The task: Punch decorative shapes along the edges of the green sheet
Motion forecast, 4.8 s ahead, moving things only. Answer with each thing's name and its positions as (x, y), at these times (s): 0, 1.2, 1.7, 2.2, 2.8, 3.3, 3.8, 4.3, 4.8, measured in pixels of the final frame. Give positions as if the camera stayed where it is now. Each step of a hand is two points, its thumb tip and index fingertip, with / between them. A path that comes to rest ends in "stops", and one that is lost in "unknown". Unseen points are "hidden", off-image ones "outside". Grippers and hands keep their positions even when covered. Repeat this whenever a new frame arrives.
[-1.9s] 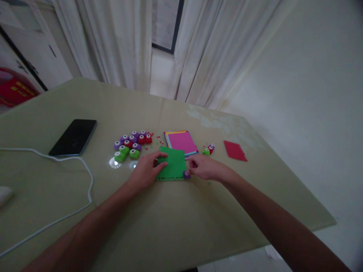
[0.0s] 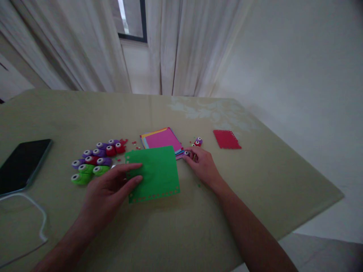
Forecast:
green paper sheet: (153, 174) (155, 188) (152, 176) (146, 171) (147, 172) (151, 175) stops
red craft punch: (120, 147) (121, 146) (178, 161) (174, 166) (172, 169) (168, 178) (167, 180) stops
left hand: (142, 177)/(140, 167) (148, 180)/(152, 179) (143, 172)/(141, 164) (142, 170)/(138, 171) (140, 170)/(140, 168) (143, 173)/(137, 179) stops
right hand: (184, 157)/(183, 151) (118, 152)/(118, 146) (179, 163)/(179, 154) (174, 172)/(171, 163) (173, 175)/(169, 165) (170, 180)/(166, 177) (169, 182)/(164, 179) stops

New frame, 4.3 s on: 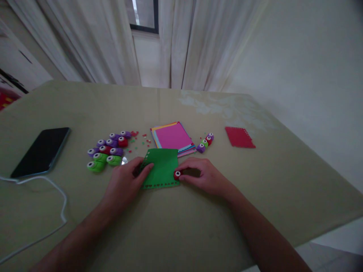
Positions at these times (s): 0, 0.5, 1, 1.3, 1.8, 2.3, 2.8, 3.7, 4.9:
red craft punch: (178, 175) (178, 175) (178, 176) (178, 176) (178, 175) (179, 177) (179, 176) (180, 176) (187, 168)
left hand: (153, 165)/(147, 171) (154, 165)/(147, 172) (153, 165)/(148, 172) (153, 165)/(147, 173) (154, 165)/(148, 172) (154, 165)/(149, 173) (155, 164)/(153, 171) (155, 164)/(149, 173) (151, 160)/(147, 161)
right hand: (179, 177)/(174, 174) (179, 178)/(175, 174) (179, 178)/(175, 174) (179, 178)/(175, 174) (180, 178)/(177, 171) (177, 174)/(181, 170) (175, 177)/(181, 171) (178, 175)/(187, 173) (187, 170)/(187, 168)

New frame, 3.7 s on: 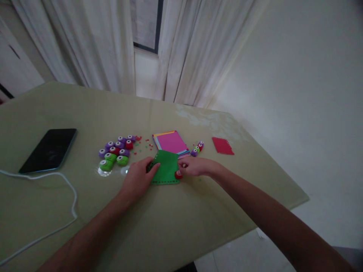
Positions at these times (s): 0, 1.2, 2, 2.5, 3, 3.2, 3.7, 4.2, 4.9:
green paper sheet: (166, 167) (161, 163) (166, 171) (166, 178) (165, 176) (166, 174) (165, 170) (165, 168) (162, 167)
red craft punch: (178, 175) (184, 168) (192, 154) stops
purple craft punch: (131, 138) (131, 138) (131, 138) (131, 138) (131, 138) (132, 137) (149, 128) (184, 168) (182, 168)
left hand: (159, 164)/(154, 171) (158, 160)/(152, 161) (160, 166)/(156, 170) (158, 168)/(158, 164) (158, 167)/(159, 160) (159, 167)/(160, 159) (159, 165)/(159, 160) (160, 164)/(156, 161) (159, 164)/(152, 160)
right hand: (177, 174)/(184, 172) (184, 170)/(184, 168) (192, 152)/(193, 151) (133, 146)/(130, 139) (132, 150)/(130, 145) (132, 140)/(129, 135) (145, 128)/(147, 122) (184, 172)/(181, 168) (182, 172)/(181, 167)

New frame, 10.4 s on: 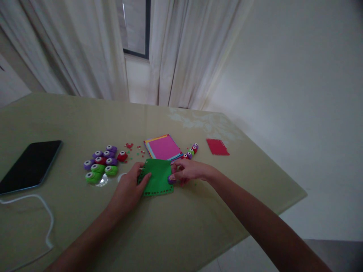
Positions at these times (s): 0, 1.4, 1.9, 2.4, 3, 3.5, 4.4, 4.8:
green paper sheet: (158, 177) (163, 181) (165, 178) (159, 191) (157, 175) stops
purple craft punch: (171, 179) (184, 161) stops
green craft punch: (111, 171) (111, 171) (115, 164) (119, 157) (180, 168) (177, 170) stops
left hand: (151, 173)/(148, 168) (155, 177)/(154, 167) (152, 155)/(156, 156) (154, 177)/(156, 171) (151, 174)/(148, 162) stops
right hand: (169, 179)/(175, 175) (184, 160)/(186, 159) (104, 172)/(105, 166) (124, 162)/(122, 154) (181, 173)/(179, 165) (178, 176)/(177, 169) stops

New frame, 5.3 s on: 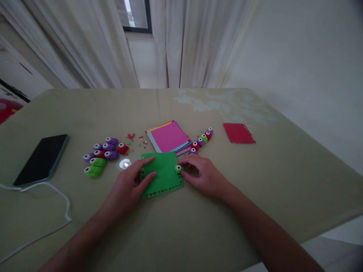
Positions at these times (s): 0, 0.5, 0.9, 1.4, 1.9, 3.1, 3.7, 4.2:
right hand: (183, 173)/(177, 166) (184, 173)/(177, 167) (184, 174)/(177, 167) (179, 165)/(178, 161) (177, 164)/(177, 160) (177, 167)/(179, 162) (179, 167)/(187, 167) (178, 169)/(186, 166)

